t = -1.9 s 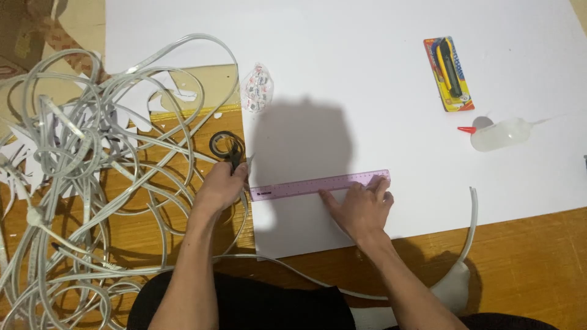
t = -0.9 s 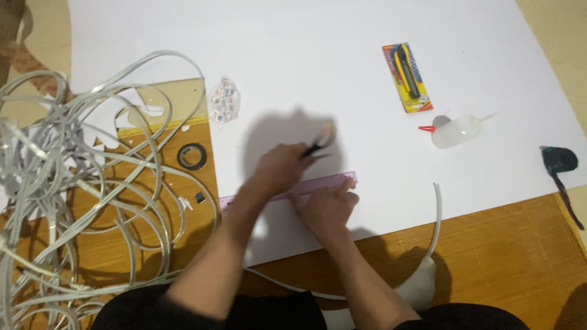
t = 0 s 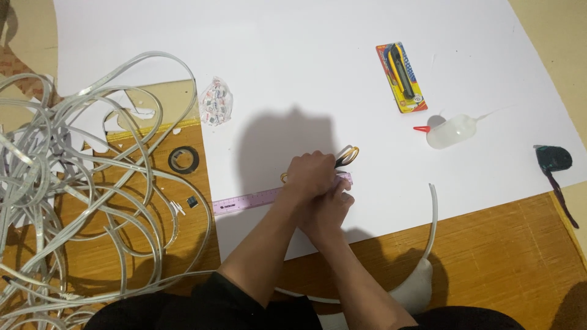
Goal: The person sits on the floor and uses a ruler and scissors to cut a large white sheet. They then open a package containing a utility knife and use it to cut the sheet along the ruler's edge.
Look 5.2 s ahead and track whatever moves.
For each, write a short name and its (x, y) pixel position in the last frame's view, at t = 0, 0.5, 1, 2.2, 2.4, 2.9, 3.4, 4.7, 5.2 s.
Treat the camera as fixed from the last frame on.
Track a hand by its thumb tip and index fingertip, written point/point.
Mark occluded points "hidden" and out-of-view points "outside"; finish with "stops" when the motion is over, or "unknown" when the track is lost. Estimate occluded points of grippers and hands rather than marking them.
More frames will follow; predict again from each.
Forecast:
black and orange scissors: (336, 164) (336, 162) (336, 164) (314, 167) (308, 169) (293, 171) (279, 175) (241, 188) (230, 190)
pink plastic ruler: (273, 196) (273, 195) (274, 195) (289, 190) (290, 190) (292, 187) (289, 188) (285, 192) (286, 192)
left hand: (329, 175)/(326, 175) (331, 173)/(327, 176) (330, 175)/(329, 175) (305, 176)/(306, 173) (299, 175)/(299, 171) (285, 179)/(282, 174) (275, 186)/(269, 178) (241, 201)/(237, 192) (231, 200)/(227, 195)
right hand: (296, 202)/(319, 191) (300, 206)/(326, 186) (299, 204)/(321, 189) (298, 195)/(317, 203) (292, 197)/(320, 205) (293, 197)/(317, 206) (288, 195)/(317, 210) stops

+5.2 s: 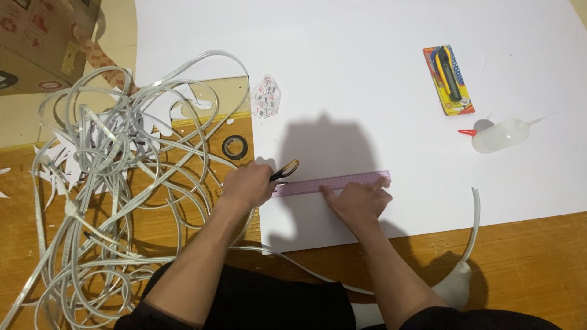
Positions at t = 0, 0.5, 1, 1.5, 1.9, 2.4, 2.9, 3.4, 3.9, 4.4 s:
black and orange scissors: (272, 177) (267, 179) (254, 181) (247, 181) (238, 179) (287, 176) (307, 184) (306, 187) (306, 189) (308, 192)
left hand: (272, 186)/(269, 182) (266, 188)/(261, 186) (255, 188)/(250, 189) (245, 188)/(241, 190) (236, 187)/(231, 187) (291, 184)/(284, 188) (307, 190)/(294, 197) (306, 197)/(295, 194) (304, 199)/(295, 198) (306, 202)/(296, 199)
right hand: (323, 186)/(349, 205) (324, 187)/(349, 204) (324, 187)/(351, 204) (324, 185)/(350, 203) (324, 185)/(353, 200) (322, 187)/(353, 202) (320, 182)/(365, 181) (321, 183)/(375, 175) stops

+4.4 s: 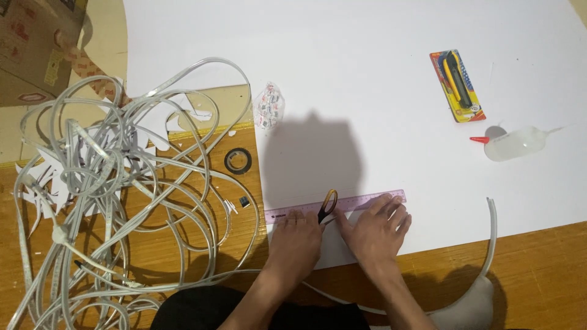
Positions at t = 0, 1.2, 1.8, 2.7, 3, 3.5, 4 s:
black and orange scissors: (321, 216) (322, 216) (374, 273) (342, 224) (318, 221) (327, 229) (277, 152)
pink plastic ruler: (337, 205) (346, 209) (398, 235) (431, 237) (433, 237) (432, 239) (364, 222)
left hand: (320, 228)/(308, 224) (327, 224)/(314, 218) (382, 283)/(369, 286) (350, 236)/(331, 233) (325, 236)/(313, 226) (332, 246)/(320, 234) (282, 162)/(280, 168)
right hand: (334, 210)/(388, 197) (342, 211)/(389, 201) (397, 239)/(440, 188) (426, 234)/(438, 177) (433, 238)/(438, 180) (431, 242)/(441, 182) (380, 215)/(417, 193)

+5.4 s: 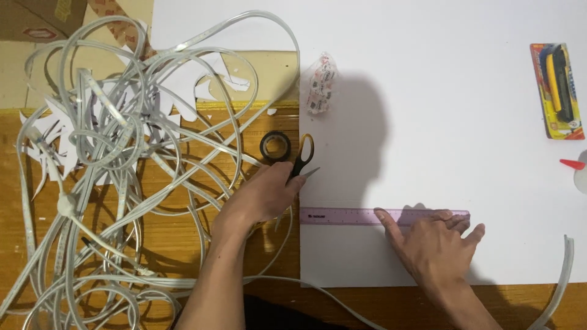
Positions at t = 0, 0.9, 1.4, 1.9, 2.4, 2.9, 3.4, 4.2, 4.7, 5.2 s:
black and orange scissors: (296, 171) (439, 217) (448, 220) (450, 211) (439, 206) (439, 206) (440, 210) stops
pink plastic ruler: (385, 217) (459, 263) (473, 265) (470, 263) (476, 262) (482, 266) (475, 265) stops
left hand: (297, 180)/(291, 189) (450, 207)/(443, 231) (453, 216)/(447, 238) (453, 212)/(447, 229) (451, 208)/(431, 210) (447, 208)/(427, 209) (449, 213)/(431, 210) stops
right hand: (385, 214)/(419, 259) (456, 265)/(461, 199) (471, 271)/(461, 196) (473, 268)/(455, 198) (482, 267)/(458, 200) (485, 270)/(462, 196) (476, 270)/(454, 195) (469, 273)/(457, 194) stops

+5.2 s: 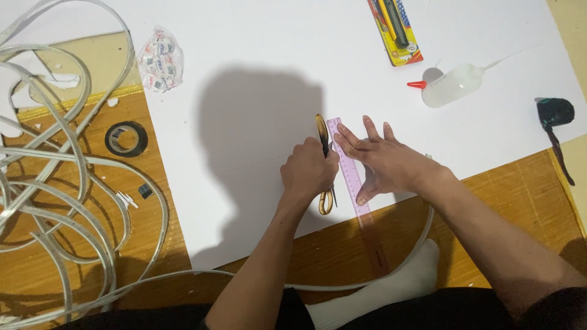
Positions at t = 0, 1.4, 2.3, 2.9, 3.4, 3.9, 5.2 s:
black and orange scissors: (326, 158) (335, 179) (330, 168) (332, 169) (337, 178) (340, 191) (351, 225)
left hand: (329, 158)/(319, 158) (337, 178)/(337, 193) (333, 163)/(337, 183) (333, 163)/(340, 179) (339, 174)/(346, 189) (345, 187)/(350, 203) (349, 220)/(357, 236)
right hand: (357, 208)/(335, 136) (354, 208)/(336, 145) (354, 208)/(336, 148) (357, 205)/(340, 152) (357, 207)/(336, 148) (356, 208)/(337, 150) (355, 207)/(335, 142)

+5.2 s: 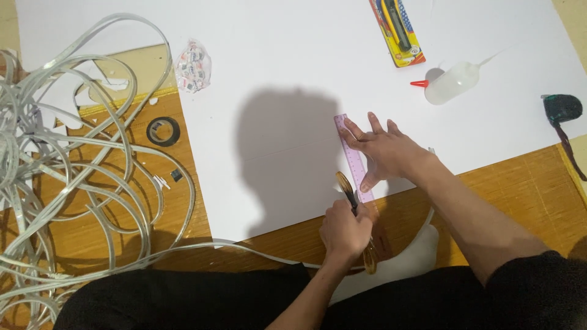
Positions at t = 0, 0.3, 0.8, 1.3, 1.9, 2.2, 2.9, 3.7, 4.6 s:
black and orange scissors: (355, 211) (357, 216) (354, 217) (353, 217) (282, 156) (189, 147) (275, 182) (277, 151) (205, 139)
pink plastic ruler: (363, 188) (363, 188) (361, 186) (362, 187) (363, 186) (374, 178) (404, 169) stops
left hand: (354, 206)/(361, 221) (357, 212)/(359, 228) (357, 213)/(358, 226) (360, 216)/(357, 226) (287, 144)/(290, 156) (195, 129)/(198, 155) (288, 166)/(284, 184) (267, 149)/(275, 144) (194, 145)/(202, 145)
right hand: (360, 196)/(342, 137) (360, 195)/(342, 136) (359, 194)/(341, 134) (360, 195)/(340, 133) (360, 192)/(342, 132) (373, 181)/(360, 117) (293, 236)/(299, 140) (319, 164)/(306, 139) (369, 64)/(355, 50)

